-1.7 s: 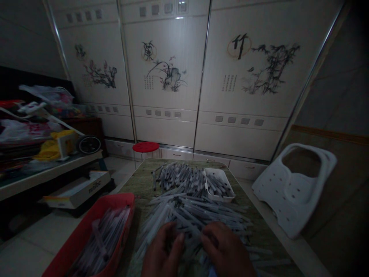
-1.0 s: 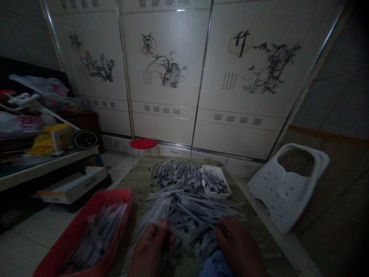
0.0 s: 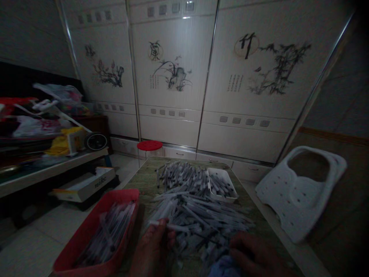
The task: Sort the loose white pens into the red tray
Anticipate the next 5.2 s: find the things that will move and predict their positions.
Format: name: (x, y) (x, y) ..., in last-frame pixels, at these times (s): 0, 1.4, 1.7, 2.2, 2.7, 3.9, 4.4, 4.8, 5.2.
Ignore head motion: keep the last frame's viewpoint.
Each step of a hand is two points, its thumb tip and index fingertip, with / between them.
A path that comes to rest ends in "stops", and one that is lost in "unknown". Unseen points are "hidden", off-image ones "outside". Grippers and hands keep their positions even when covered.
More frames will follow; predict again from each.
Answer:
translucent white pen: (169, 226) (172, 226) (167, 227) (165, 228) (166, 230) (179, 235) (181, 237) (181, 237) (185, 238)
left hand: (167, 223)/(168, 223) (170, 228)/(172, 225) (168, 228)/(169, 225) (165, 230)/(166, 226) (168, 228)/(168, 226) (182, 231)/(180, 233) (184, 233)/(180, 234) (185, 234)/(182, 236) (189, 233)/(186, 237)
right hand: (236, 253)/(234, 259) (221, 244)/(214, 244) (214, 241)/(211, 247) (209, 244)/(207, 247) (199, 237)/(199, 244) (203, 246)/(201, 249) (205, 248)/(202, 250) (203, 245)/(201, 247) (206, 237)/(208, 261)

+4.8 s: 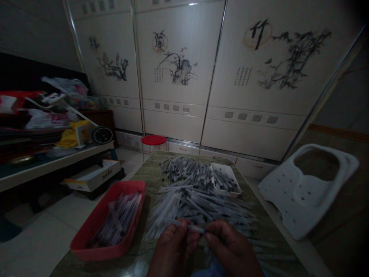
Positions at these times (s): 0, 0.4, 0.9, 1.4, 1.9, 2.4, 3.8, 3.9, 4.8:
translucent white pen: (186, 226) (190, 227) (189, 227) (190, 227) (190, 227) (191, 228) (193, 229) (194, 228) (208, 234)
left hand: (190, 223)/(186, 225) (194, 223)/(191, 226) (193, 223)/(190, 225) (192, 221)/(191, 225) (192, 223)/(191, 226) (192, 222)/(192, 225) (195, 224)/(196, 227) (196, 226)/(197, 227) (208, 232)/(207, 230)
right hand: (208, 234)/(205, 236) (211, 227)/(212, 249) (210, 230)/(212, 244) (211, 230)/(212, 244) (211, 232)/(212, 245) (211, 232)/(212, 246) (216, 232)/(217, 255) (219, 231)/(218, 254) unknown

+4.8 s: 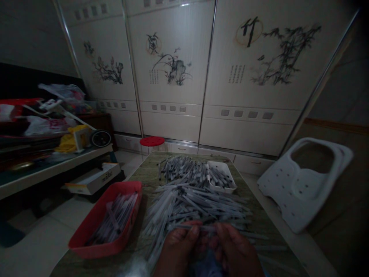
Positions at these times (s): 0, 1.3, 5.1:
bunch of translucent pens: (115, 219) (115, 219) (119, 212)
left hand: (197, 226)/(199, 224) (195, 230)/(198, 230) (112, 217)/(115, 210)

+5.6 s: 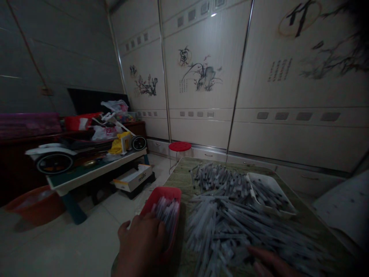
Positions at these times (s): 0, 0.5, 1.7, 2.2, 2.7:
bunch of translucent pens: (164, 215) (168, 212) (162, 222) stops
left hand: (161, 222)/(164, 235) (175, 219)/(174, 214) outside outside (264, 270)/(263, 265)

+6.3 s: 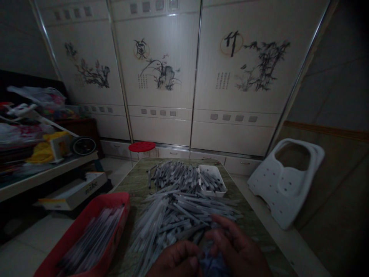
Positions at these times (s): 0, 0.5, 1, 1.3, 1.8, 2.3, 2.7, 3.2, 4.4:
translucent white pen: hidden hidden (152, 233) (147, 235) (142, 235) (145, 236) (168, 247) (176, 252) (180, 262)
right hand: (215, 229)/(209, 223) (220, 229)/(216, 230) (200, 249)/(191, 249) (199, 243)/(192, 245) (194, 242)/(192, 245) (186, 236)/(185, 238) (181, 237)/(182, 237) (185, 248)/(184, 245) (187, 260)/(185, 262)

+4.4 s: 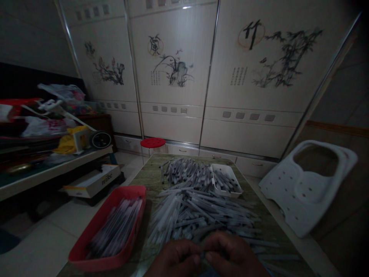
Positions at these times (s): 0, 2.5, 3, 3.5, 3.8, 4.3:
left hand: (203, 260)/(206, 267) (207, 263)/(203, 267) (204, 265)/(201, 269) (203, 260)/(203, 265) (203, 259)/(207, 260) (203, 256)/(208, 257)

